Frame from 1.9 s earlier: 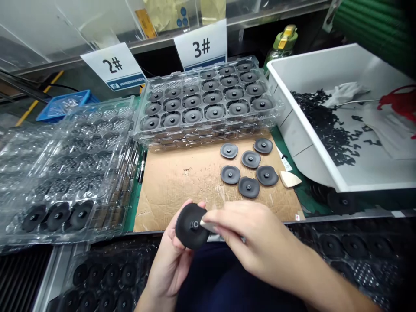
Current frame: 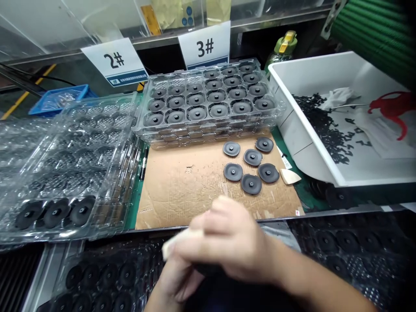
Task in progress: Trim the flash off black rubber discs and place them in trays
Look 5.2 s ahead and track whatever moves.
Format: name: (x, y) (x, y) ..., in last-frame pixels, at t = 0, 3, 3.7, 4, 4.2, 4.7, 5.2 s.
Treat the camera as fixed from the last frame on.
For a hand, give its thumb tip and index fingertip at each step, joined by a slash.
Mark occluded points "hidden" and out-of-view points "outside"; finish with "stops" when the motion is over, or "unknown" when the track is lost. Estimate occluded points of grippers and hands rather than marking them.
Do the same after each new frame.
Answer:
black rubber disc: hidden hidden (182, 218) (175, 232) (187, 230) (183, 232) (179, 234)
white wedge-shaped sponge: (179, 244) (171, 242) (177, 224) (170, 213) (209, 229) (174, 239) (198, 189)
right hand: (200, 236)/(183, 234) (191, 235)/(171, 233) (187, 227)/(170, 217) (178, 225)/(162, 213) (204, 232)/(189, 230) (189, 227)/(170, 233) (203, 198)/(201, 196)

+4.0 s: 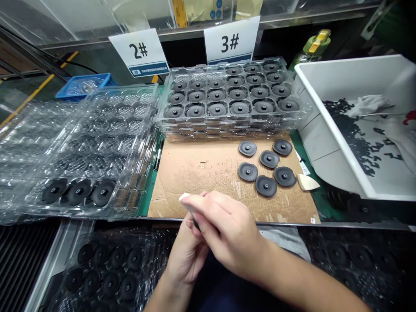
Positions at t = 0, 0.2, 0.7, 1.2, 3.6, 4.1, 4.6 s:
black rubber disc: (198, 222) (211, 221) (207, 222) (203, 223) outside outside hidden
white wedge-shaped sponge: (190, 203) (228, 224) (194, 229) (212, 185) stops
left hand: (201, 219)/(203, 199) (204, 227)/(205, 199) unknown
right hand: (206, 215)/(189, 201) (229, 225)/(213, 222) (218, 218)/(198, 222) (220, 193)/(216, 191) unknown

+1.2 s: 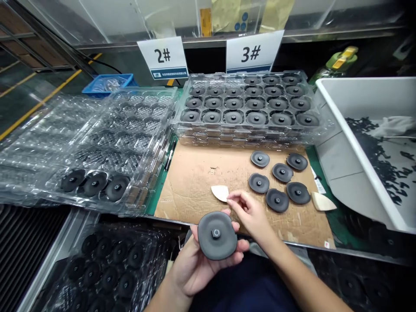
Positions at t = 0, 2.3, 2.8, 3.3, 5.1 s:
black rubber disc: (216, 235) (55, 306) (61, 301) stops
left hand: (195, 223)/(224, 215) outside outside (169, 243)/(175, 235) unknown

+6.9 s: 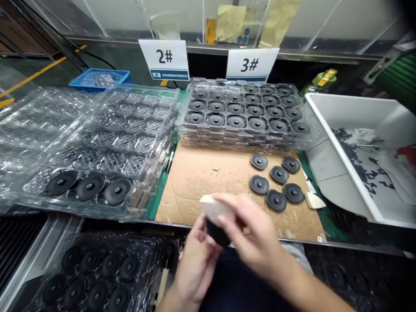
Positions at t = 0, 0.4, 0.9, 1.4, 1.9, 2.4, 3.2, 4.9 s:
white wedge-shaped sponge: (214, 208) (227, 237) (280, 242) (254, 241) (238, 202) (228, 209) (209, 206) (245, 239)
black rubber disc: (218, 231) (231, 223) (264, 233) (253, 232) (244, 231) (210, 217) (222, 231) hidden
left hand: (208, 229)/(207, 204) (231, 232)/(225, 208) (267, 246)/(251, 209) unknown
right hand: (228, 221)/(217, 202) (250, 243)/(231, 224) (303, 251)/(282, 234) (292, 242)/(269, 234) (243, 210)/(240, 195) (234, 208)/(227, 201) (230, 234)/(215, 214) (286, 228)/(266, 224)

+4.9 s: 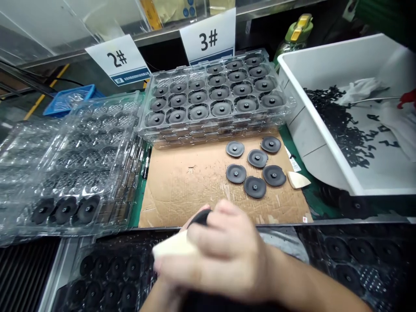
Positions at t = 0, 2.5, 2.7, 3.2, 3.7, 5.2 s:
white wedge-shaped sponge: (174, 248) (171, 231) (228, 205) (189, 218) (215, 218) (196, 196)
black rubber disc: hidden (197, 252) (185, 237) (203, 246) (178, 231) (162, 250)
right hand: (201, 236)/(178, 236) (204, 244)/(179, 233) (242, 212)/(224, 199) (222, 236)/(202, 216) (213, 221)/(201, 207) (196, 195)/(183, 191)

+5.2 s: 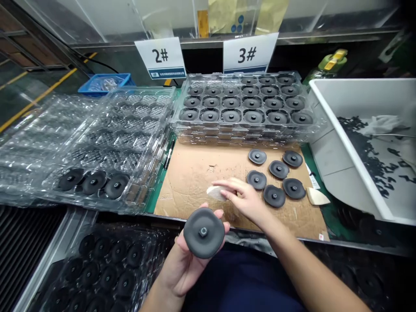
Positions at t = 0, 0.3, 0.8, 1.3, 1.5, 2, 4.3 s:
black rubber disc: (203, 232) (192, 227) (202, 226) (207, 248) (212, 248) (127, 285) hidden
left hand: (180, 236)/(204, 207) (170, 224)/(196, 205) (210, 245)/(170, 203) (218, 278)/(196, 201) (230, 272)/(212, 203) (122, 295)/(127, 284) unknown
right hand: (224, 190)/(213, 184) (228, 195)/(219, 187) (223, 221)/(218, 213) (219, 258)/(211, 246) (224, 261)/(220, 247) (224, 226)/(223, 216) (347, 118)/(343, 115)

